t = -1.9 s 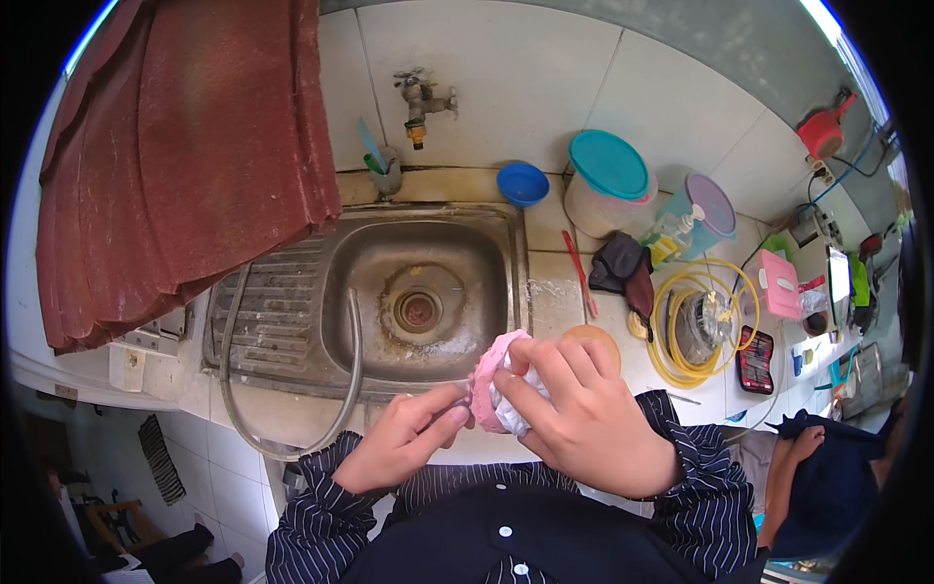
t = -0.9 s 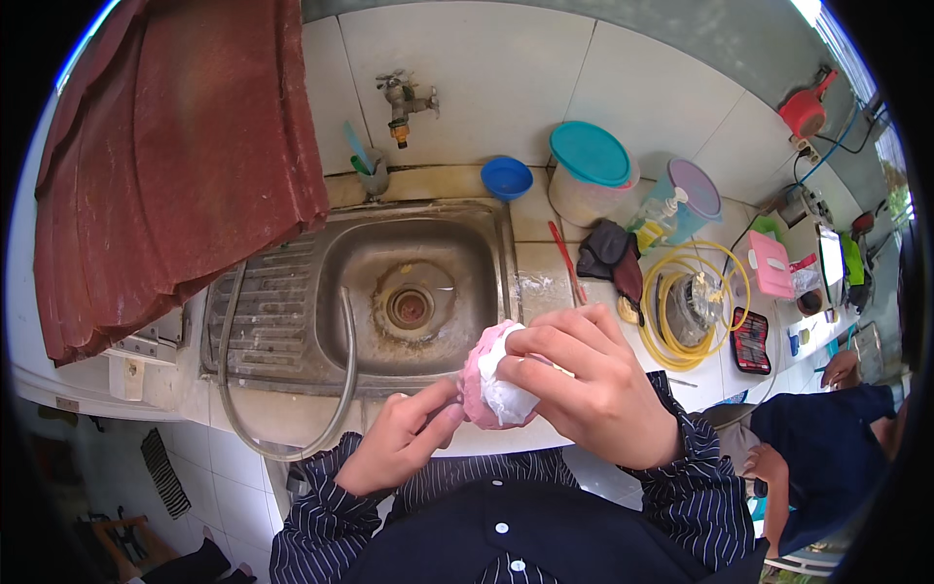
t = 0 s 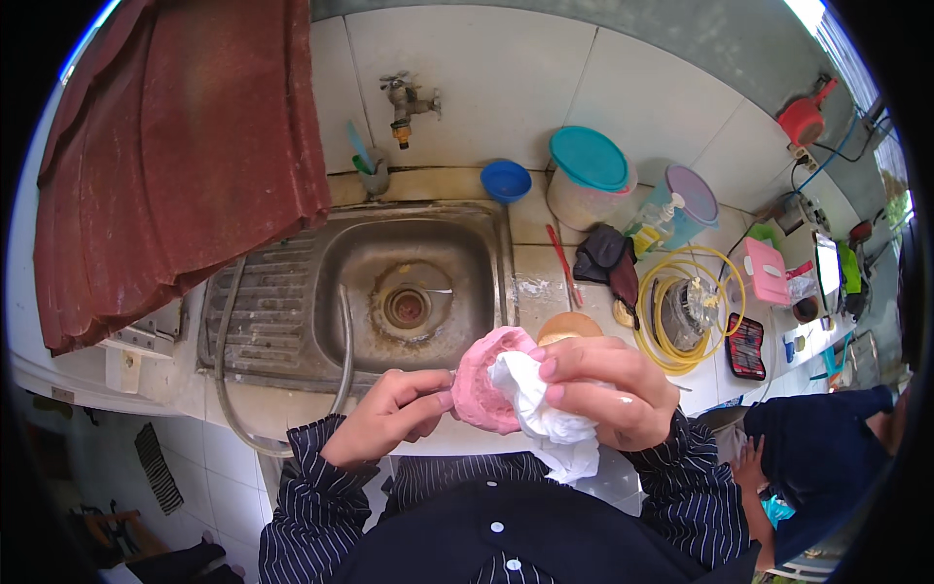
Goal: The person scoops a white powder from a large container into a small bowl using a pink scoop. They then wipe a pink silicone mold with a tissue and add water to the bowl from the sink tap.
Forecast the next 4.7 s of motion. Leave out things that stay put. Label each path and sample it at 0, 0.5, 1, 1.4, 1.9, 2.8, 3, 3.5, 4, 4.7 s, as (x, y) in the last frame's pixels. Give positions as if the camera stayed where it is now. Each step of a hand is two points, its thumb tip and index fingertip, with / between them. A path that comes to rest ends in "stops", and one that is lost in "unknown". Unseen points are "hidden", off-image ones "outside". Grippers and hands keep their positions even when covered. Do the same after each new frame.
pink dental mold with purple handle: (489, 380) (490, 363) (486, 353) (482, 358) (486, 360) (491, 327) (457, 304) (423, 305) (444, 268) (525, 292)
crumpled white tissue: (543, 412) (518, 395) (495, 394) (526, 378) (507, 393) (635, 293) stops
left hand: (451, 394)/(458, 410) (453, 391)/(455, 405) (451, 390)/(457, 392) (444, 382)/(453, 384) (433, 380)/(446, 381) (444, 350)/(454, 351) (415, 330)/(428, 340) (391, 317)/(384, 312) (412, 246)/(410, 259) (504, 277)/(500, 299)
right hand: (557, 411)/(550, 386) (518, 415)/(525, 372) (512, 404)/(500, 380) (549, 382)/(546, 355) (534, 425)/(529, 418) (543, 372)/(536, 316) (558, 310)/(567, 251) (557, 294)/(546, 273) (650, 338)/(642, 337) (598, 377)/(600, 362)

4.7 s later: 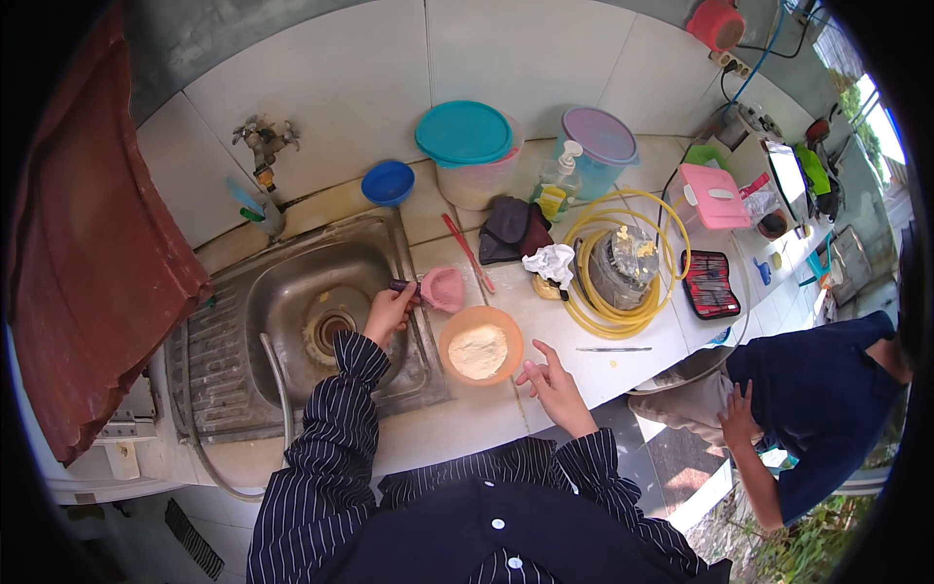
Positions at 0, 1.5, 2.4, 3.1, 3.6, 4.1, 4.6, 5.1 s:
small orange bowl of powder: (482, 346) (391, 383) (313, 445) (307, 424) (306, 407) (295, 370) (293, 387) (298, 350)
light blue spatula: (245, 199) (245, 199) (245, 199) (244, 144) (306, 108) (252, 119) (337, 251) (346, 276)
left hand: (412, 281)/(417, 303) (357, 403)/(373, 378) (300, 471)/(309, 444) (290, 447)/(304, 426) (288, 428)/(303, 408) (279, 388)/(299, 372) (279, 406)/(296, 389) (296, 366)/(292, 348)
right hand: (527, 365)/(531, 346) (719, 312)/(710, 286) (341, 264)/(329, 265) (238, 137)/(240, 122) (251, 134)/(263, 119) (254, 123)/(258, 112) (329, 219)/(319, 228) (313, 258)/(311, 276)

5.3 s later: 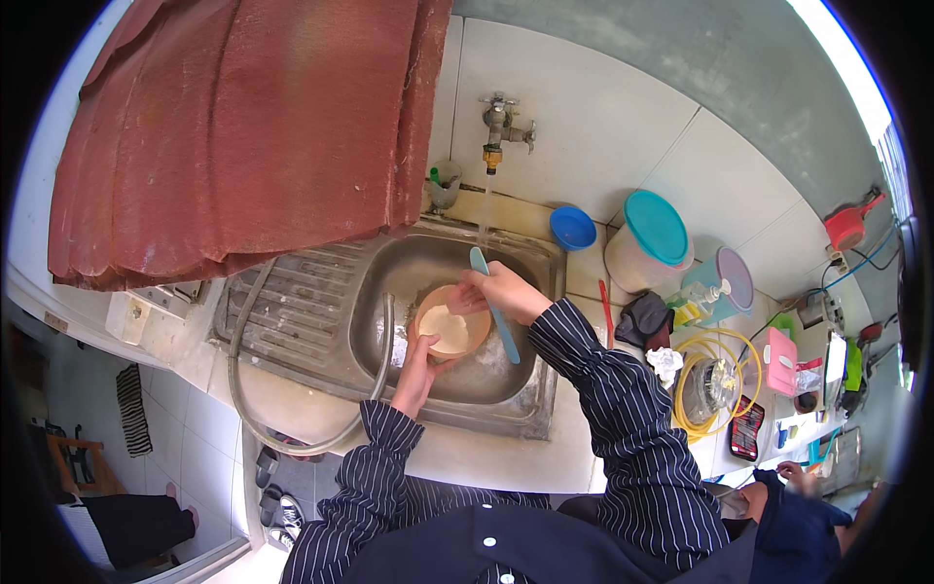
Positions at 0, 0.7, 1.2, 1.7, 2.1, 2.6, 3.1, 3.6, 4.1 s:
small orange bowl of powder: (451, 323) (458, 282) (428, 324) (434, 344) (440, 337) (475, 343) (476, 344) (479, 352) (471, 332)
light blue spatula: (495, 305) (591, 367) (558, 188) (505, 103) (497, 137) (522, 338) (478, 352) (483, 381) (480, 349)
left hand: (435, 334)/(432, 315) (443, 289)/(440, 277) (409, 335)/(419, 324) (408, 360)/(419, 343) (420, 359)/(418, 329) (452, 358)/(450, 331) (449, 351)/(450, 329) (445, 350)/(453, 334) (438, 326)/(458, 320)
right hand: (463, 272)/(456, 293) (600, 318)/(573, 338) (542, 195)/(549, 167) (494, 108)/(502, 99) (501, 165)/(516, 139) (525, 344)/(535, 338) (512, 368)/(510, 365) (515, 385)/(510, 379) (491, 357)/(500, 346)

